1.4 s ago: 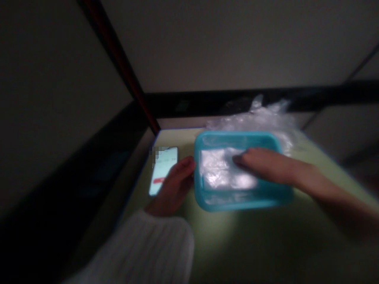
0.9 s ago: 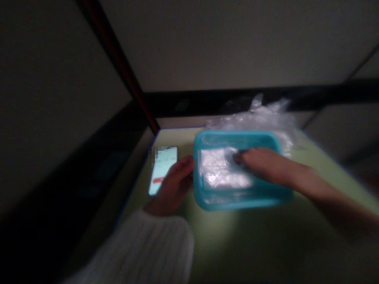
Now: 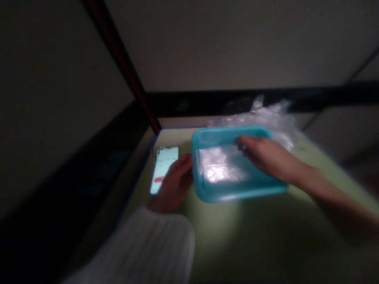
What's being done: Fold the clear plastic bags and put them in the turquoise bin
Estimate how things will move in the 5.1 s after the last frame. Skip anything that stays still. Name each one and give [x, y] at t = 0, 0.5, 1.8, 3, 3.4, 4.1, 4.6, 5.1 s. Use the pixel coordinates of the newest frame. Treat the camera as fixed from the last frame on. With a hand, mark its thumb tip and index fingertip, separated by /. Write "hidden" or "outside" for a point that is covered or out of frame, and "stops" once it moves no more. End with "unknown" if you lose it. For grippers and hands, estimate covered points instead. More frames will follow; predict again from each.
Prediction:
turquoise plastic bin: [236, 163] [206, 142] [197, 138] stops
clear plastic bag: hidden hidden [266, 135] [242, 189] [237, 213] [234, 208] [236, 211] [239, 205]
folded clear plastic bag: [225, 164] [207, 146] [199, 138] stops
left hand: [196, 158]/[196, 162] [188, 152]/[187, 154] [192, 155]/[190, 158] [205, 173]/[206, 175] [231, 216]/[239, 206] [250, 255]/[261, 227] [216, 184]/[225, 170] [216, 184]/[225, 170]
right hand: [245, 151]/[236, 148] [259, 142]/[252, 140] [280, 139]/[280, 133] [227, 241]/[221, 227] [243, 185]/[232, 180] [232, 182]/[223, 170] [222, 252]/[202, 215] outside/[194, 274]

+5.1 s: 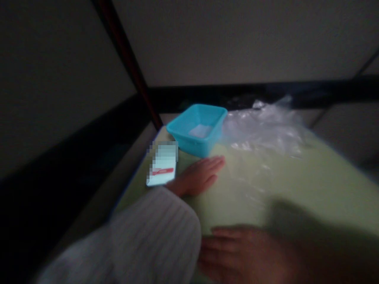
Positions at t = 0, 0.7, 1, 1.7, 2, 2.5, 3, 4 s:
clear plastic bag: [242, 200] [247, 204] [245, 206] [245, 210] [244, 210] [246, 212] [238, 212] [235, 208]
left hand: [216, 179]/[226, 166] [274, 281]/[289, 240] outside/[297, 273] [240, 224]/[248, 188] [235, 219]/[246, 184] [238, 222]/[236, 179] [239, 190]/[235, 196] outside/[282, 255]
right hand: outside/[192, 273] [242, 185]/[229, 166] [242, 185]/[229, 165] [251, 191]/[235, 163] [272, 206]/[248, 160] [285, 203]/[284, 191] [249, 184]/[249, 179] [249, 163]/[242, 161]

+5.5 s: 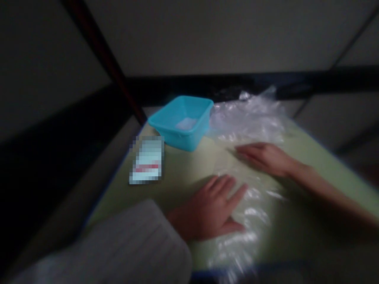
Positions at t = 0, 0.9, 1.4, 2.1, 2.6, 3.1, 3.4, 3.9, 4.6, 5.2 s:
clear plastic bag: [242, 205] [238, 198] [239, 197] [239, 198] [239, 198] [236, 196] [238, 199] [241, 204] [238, 198] [238, 199]
left hand: [248, 238]/[248, 190] [231, 210]/[236, 190] [230, 198]/[231, 188] [223, 187]/[230, 170] [223, 188]/[230, 171] [222, 194]/[230, 190] [225, 199]/[233, 194] [243, 241]/[250, 229] [205, 166]/[210, 163] [211, 171]/[217, 161]
right hand: [244, 159]/[234, 152] [245, 152]/[241, 151] [246, 150]/[246, 152] [237, 159]/[237, 162] [250, 179]/[253, 184] [252, 158]/[255, 162] [252, 157]/[253, 163] [231, 180]/[218, 170] [251, 147]/[255, 154] [244, 146]/[243, 149]

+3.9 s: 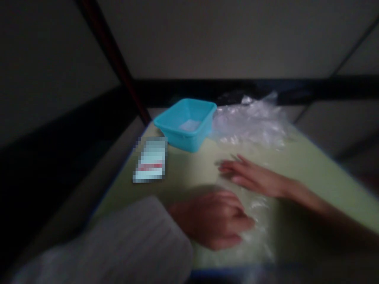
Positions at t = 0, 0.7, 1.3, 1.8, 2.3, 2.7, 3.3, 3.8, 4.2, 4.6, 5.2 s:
clear plastic bag: [242, 207] [239, 202] [239, 202] [239, 204] [237, 201] [236, 197] [239, 169] [232, 167] stops
left hand: [243, 244]/[250, 232] [207, 168]/[212, 165] [213, 173]/[219, 164] [220, 176]/[227, 161] [214, 178]/[218, 177] [215, 189]/[220, 188] [216, 182]/[214, 188] [214, 174]/[214, 181] [214, 172]/[214, 179] [214, 173]/[214, 175] [213, 180]/[211, 167]
right hand: [232, 183]/[219, 172] [252, 151]/[256, 158] [245, 150]/[244, 153] [239, 163]/[231, 159] [251, 252]/[249, 251] [257, 234]/[252, 243] unknown

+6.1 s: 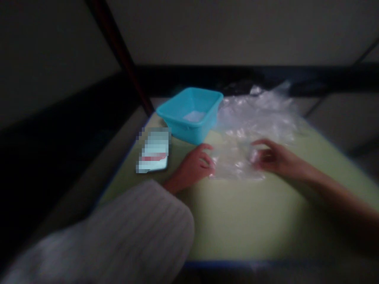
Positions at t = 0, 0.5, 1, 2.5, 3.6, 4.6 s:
clear plastic bag: [236, 159] [236, 161] [234, 161] [236, 168] [236, 168] [240, 170]
left hand: [214, 172]/[213, 153] [216, 174]/[213, 146] [216, 179]/[213, 146] [223, 190]/[221, 160] [228, 187]/[232, 165] [233, 204]/[239, 173]
right hand: [255, 168]/[252, 148] [254, 172]/[249, 148] [254, 168]/[253, 148] [253, 165]/[251, 150] [249, 174]/[239, 152] [258, 166]/[248, 146]

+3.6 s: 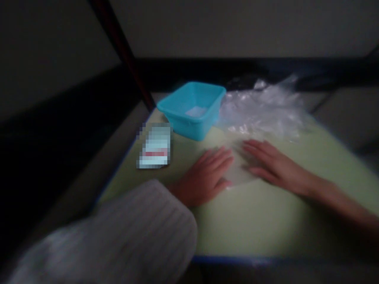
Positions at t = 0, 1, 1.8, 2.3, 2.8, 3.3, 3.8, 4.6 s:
clear plastic bag: [239, 165] [242, 167] [234, 168] [234, 168] [234, 168] [236, 170] [235, 169] [249, 168]
left hand: [230, 184]/[234, 161] [235, 201]/[241, 170] [244, 224]/[257, 187] [244, 228]/[260, 193] [243, 227]/[260, 193] [225, 200]/[228, 180] [217, 195]/[215, 184] [220, 176]/[216, 186]
right hand: [252, 171]/[241, 149] [261, 163]/[250, 142] [262, 155]/[250, 152] [258, 165]/[245, 159] [257, 158]/[246, 148] [263, 190]/[259, 189] [259, 188]/[261, 195] [283, 158]/[284, 166]

